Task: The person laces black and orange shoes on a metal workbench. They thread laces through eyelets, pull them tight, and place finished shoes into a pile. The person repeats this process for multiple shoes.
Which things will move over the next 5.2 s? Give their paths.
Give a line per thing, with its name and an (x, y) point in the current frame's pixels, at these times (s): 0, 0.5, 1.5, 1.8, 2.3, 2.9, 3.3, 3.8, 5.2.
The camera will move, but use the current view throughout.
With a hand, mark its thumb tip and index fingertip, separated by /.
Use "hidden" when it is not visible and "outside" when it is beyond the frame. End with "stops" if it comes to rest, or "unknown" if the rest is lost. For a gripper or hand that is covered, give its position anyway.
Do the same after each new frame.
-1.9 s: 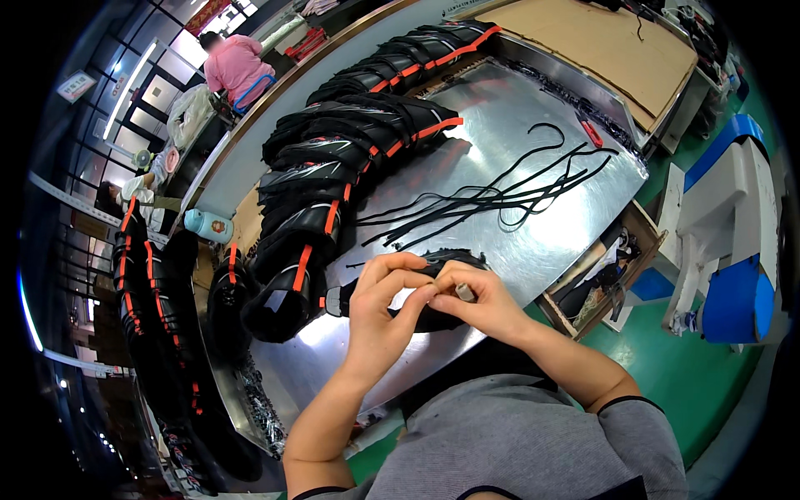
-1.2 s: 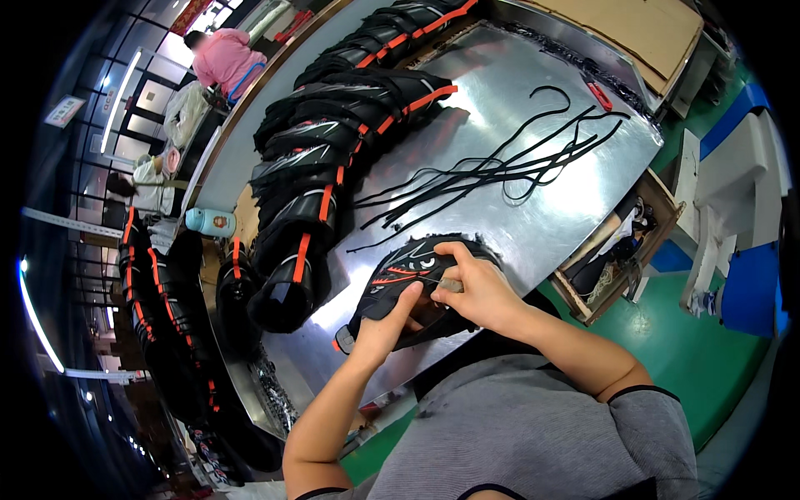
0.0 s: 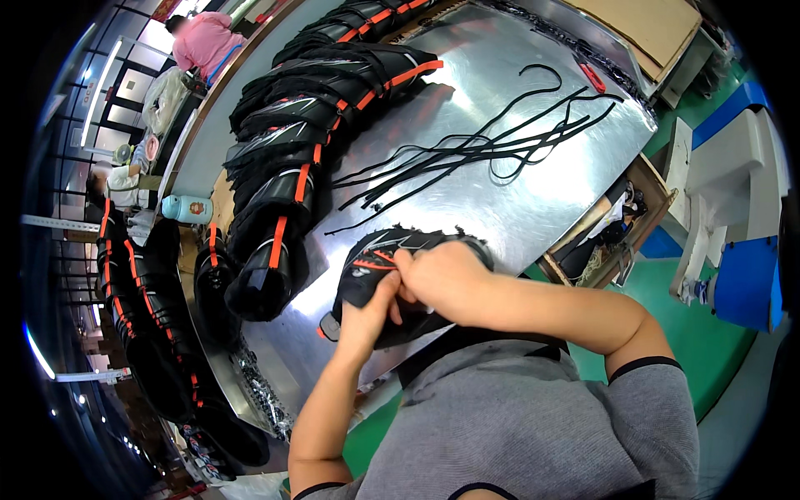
black and orange shoe upper: (398, 278) (399, 279) (391, 281) (386, 283) (390, 278) (387, 282) (392, 286) (391, 296) (398, 285)
lacing hook tool: (395, 265) (404, 224) (401, 222) (420, 254) (412, 300) (432, 289) (389, 308) (392, 286) hidden
black shoelace: (431, 284) (426, 270) (412, 280) (406, 274) (405, 276) (393, 284) (400, 309) (396, 308) hidden
left hand: (395, 273)/(404, 286) (402, 270)/(393, 268) (400, 318)/(392, 317) (394, 309)/(379, 306) (395, 307)/(386, 303) (391, 322)/(393, 320) (398, 334)/(402, 332) (397, 334)/(401, 332) (399, 316)/(384, 294)
right hand: (421, 282)/(418, 266) (413, 227)/(415, 224) (409, 222)/(407, 218) (423, 263)/(420, 252) (416, 300)/(425, 292) (427, 303)/(420, 290) (401, 313)/(394, 306) (387, 282)/(377, 273) (410, 305)/(398, 278)

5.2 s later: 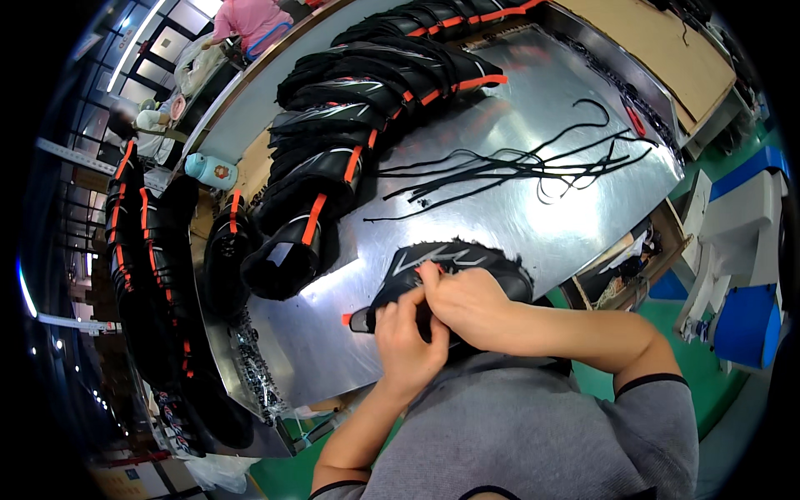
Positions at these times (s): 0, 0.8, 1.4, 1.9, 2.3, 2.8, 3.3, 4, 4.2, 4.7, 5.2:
black and orange shoe upper: (438, 281) (447, 281) (432, 270) (411, 245) (426, 263) (417, 270) (422, 266) (413, 273) (414, 276) (406, 278) (407, 291)
lacing hook tool: hidden (469, 231) (483, 292) (486, 280) (476, 350) (470, 252) (468, 293) (489, 286) (496, 283) (517, 276) (426, 287)
black shoelace: hidden (434, 278) (450, 274) (415, 246) (448, 314) (445, 260) (443, 264) (431, 267) (430, 273) (438, 298) (429, 307)
left hand: (432, 312)/(423, 288) (389, 306)/(386, 263) (444, 313)/(435, 297) (416, 280)/(412, 277) (424, 284)/(419, 272) (437, 292)/(425, 278) (439, 288)/(423, 284) (433, 297)/(425, 292) (431, 304)/(424, 298) (416, 324)/(420, 310) (418, 320)/(420, 314)
right hand: (444, 304)/(438, 275) (471, 235)/(476, 227) (484, 300)/(491, 286) (460, 306)/(465, 297) (460, 359)/(457, 355) (446, 258)/(447, 248) (467, 293)/(473, 280) (442, 284)/(453, 270) (438, 278)/(448, 265) (506, 278)/(495, 270) (430, 301)/(425, 292)

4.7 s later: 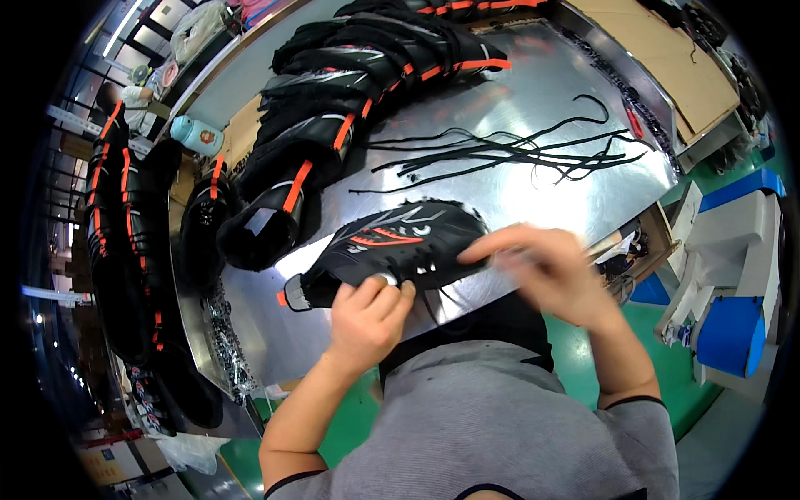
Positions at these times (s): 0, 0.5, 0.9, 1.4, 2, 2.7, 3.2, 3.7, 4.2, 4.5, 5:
black and orange shoe upper: (390, 252) (390, 267) (407, 269) (392, 275) (387, 272) (388, 266) (402, 254) (403, 257) (406, 239) (406, 241) (399, 237)
lacing hook tool: (510, 255) (410, 264) (419, 252) (431, 237) (424, 268) hidden hidden hidden hidden (473, 285) (438, 240)
black shoelace: (422, 275) (412, 285) (466, 199) (422, 270) (422, 288) (418, 269) (415, 258) (402, 261) (404, 245) (416, 236) (407, 235)
left hand: (397, 302)/(402, 287) (400, 298)/(403, 291) (406, 302)/(407, 289) (390, 268)/(378, 249) (407, 278)/(384, 264) (390, 280)/(379, 256) (390, 257)/(369, 226) (392, 267)/(386, 238) (370, 223)/(378, 213) (378, 276)/(376, 249) (391, 270)/(384, 253)
right hand: (498, 256)/(488, 247) (414, 278)/(409, 268) (530, 71)/(516, 52) (413, 253)/(411, 246) (431, 271)/(438, 259) (408, 275)/(398, 245) (440, 230)/(442, 217) (408, 259)/(404, 247) (409, 332)/(401, 325) (447, 296)/(437, 286) (413, 245)/(417, 243)

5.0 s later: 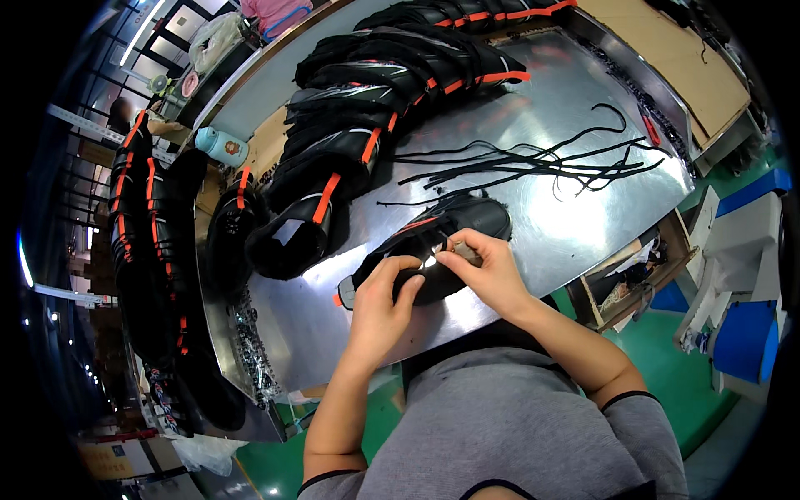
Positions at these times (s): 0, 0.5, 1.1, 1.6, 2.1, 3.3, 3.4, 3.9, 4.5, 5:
black and orange shoe upper: (428, 250) (430, 245) (433, 249) (446, 276) (439, 281) (230, 247) (229, 234) (231, 216) stops
black and orange shoe upper: (294, 235) (294, 235) (294, 235) (294, 235) (294, 235) (294, 235) (294, 235) (294, 235) (370, 285) (371, 297)
lacing hook tool: (465, 252) (458, 284) (458, 235) (457, 196) (449, 210) (440, 244) (443, 240) (399, 210) (525, 207) (426, 255)
black shoelace: (435, 247) (441, 247) (441, 254) (457, 273) (443, 283) hidden hidden hidden hidden hidden
black shoelace: (510, 179) (510, 179) (510, 179) (510, 179) (510, 179) (510, 179) (510, 179) (520, 186) (494, 267) (461, 255)
left hand: (419, 281)/(413, 265) (432, 275)/(415, 263) (436, 293)/(433, 277) (418, 293)/(434, 295) (376, 322)/(396, 317) (253, 218)/(254, 216) (256, 207)/(257, 204) (258, 234)/(245, 220) (305, 303)/(308, 281) (342, 317)/(343, 315)
right hand: (441, 257)/(444, 255) (457, 281)/(463, 270) (441, 277)/(452, 270) (463, 201)/(462, 201) (450, 218)/(458, 214) (429, 243)/(429, 234) (431, 241)/(431, 231) (402, 218)/(400, 208) (503, 212)/(501, 200) (404, 259)/(405, 262)

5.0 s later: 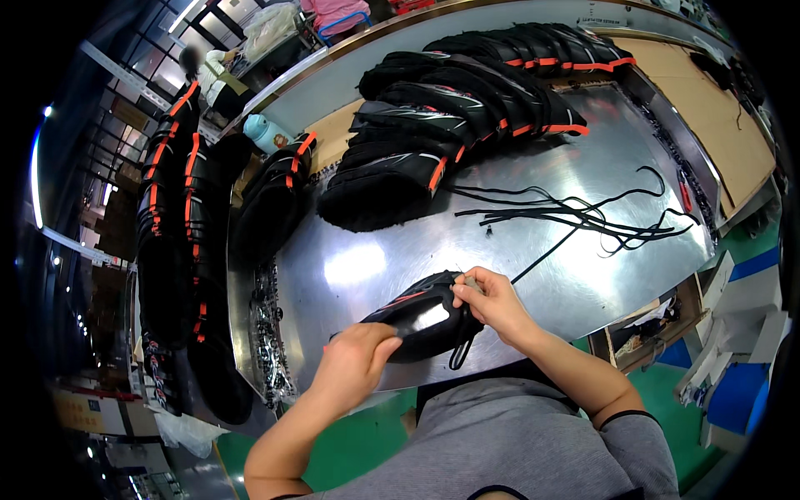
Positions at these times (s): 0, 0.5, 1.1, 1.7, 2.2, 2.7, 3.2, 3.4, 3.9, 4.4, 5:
black and orange shoe upper: (412, 319) (411, 295) (417, 303) (410, 331) (420, 297) (351, 251) (433, 296) (434, 298) (433, 305) (443, 295) (436, 305)
lacing hook tool: (474, 286) (474, 296) (462, 315) (480, 270) (492, 238) (459, 337) (541, 319) (506, 277) (487, 244) (479, 306) (515, 294)
black shoelace: (500, 290) (471, 311) (451, 307) (488, 245) (463, 320) (406, 303) (514, 340) (495, 328) (493, 328) (510, 261) (518, 278)
left hand: (385, 334)/(383, 332) (422, 292)/(443, 296) (435, 305)/(436, 301) (446, 322)/(443, 307) (430, 348)/(425, 314) (349, 303)/(340, 284) (431, 323)/(432, 307) (438, 322)/(436, 305) (461, 296)/(442, 296) (458, 289)/(440, 295) (444, 330)/(457, 312)
right hand: (453, 287)/(452, 290) (453, 295)/(452, 297) (458, 312)/(461, 301) (451, 313)/(459, 297) (462, 252)/(471, 238) (441, 348)/(444, 341) (511, 329)/(508, 321) (480, 284)/(480, 279) (476, 249)/(481, 239) (485, 309)/(490, 303) (484, 326)/(487, 312)

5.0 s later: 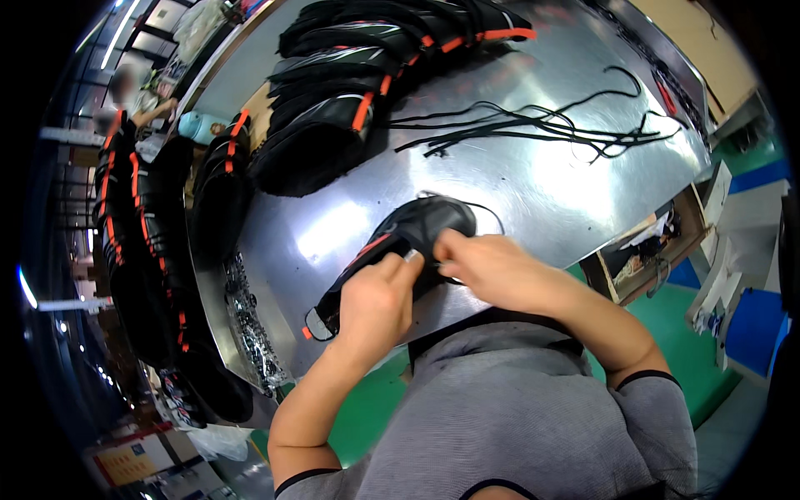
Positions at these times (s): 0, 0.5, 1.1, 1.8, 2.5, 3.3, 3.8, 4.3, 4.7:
black and orange shoe upper: (394, 256) (355, 246) (382, 247) (375, 253) (392, 245) (405, 233) (421, 227) (414, 225) (420, 241)
lacing hook tool: (474, 229) (509, 209) (474, 208) (473, 227) (492, 216) (511, 200) (516, 188) (491, 206) (465, 230)
black shoelace: (481, 209) (447, 305) (448, 282) (423, 302) (444, 289) (296, 237) (516, 264) (481, 231) (488, 275)
left hand: (404, 284)/(413, 262) (381, 289)/(385, 264) (399, 240)/(403, 242) (347, 251)/(348, 250) (403, 251)/(398, 243) (206, 254)/(205, 256) (439, 362)/(432, 346) (400, 238)/(400, 231) (419, 226)/(437, 254)
right hand: (449, 271)/(451, 255) (480, 220)/(489, 217) (438, 226)/(469, 212) (436, 247)/(469, 234) (454, 234)/(485, 221) (472, 210)/(497, 205) (504, 189)/(519, 183) (455, 215)/(452, 216) (446, 238)/(454, 206)

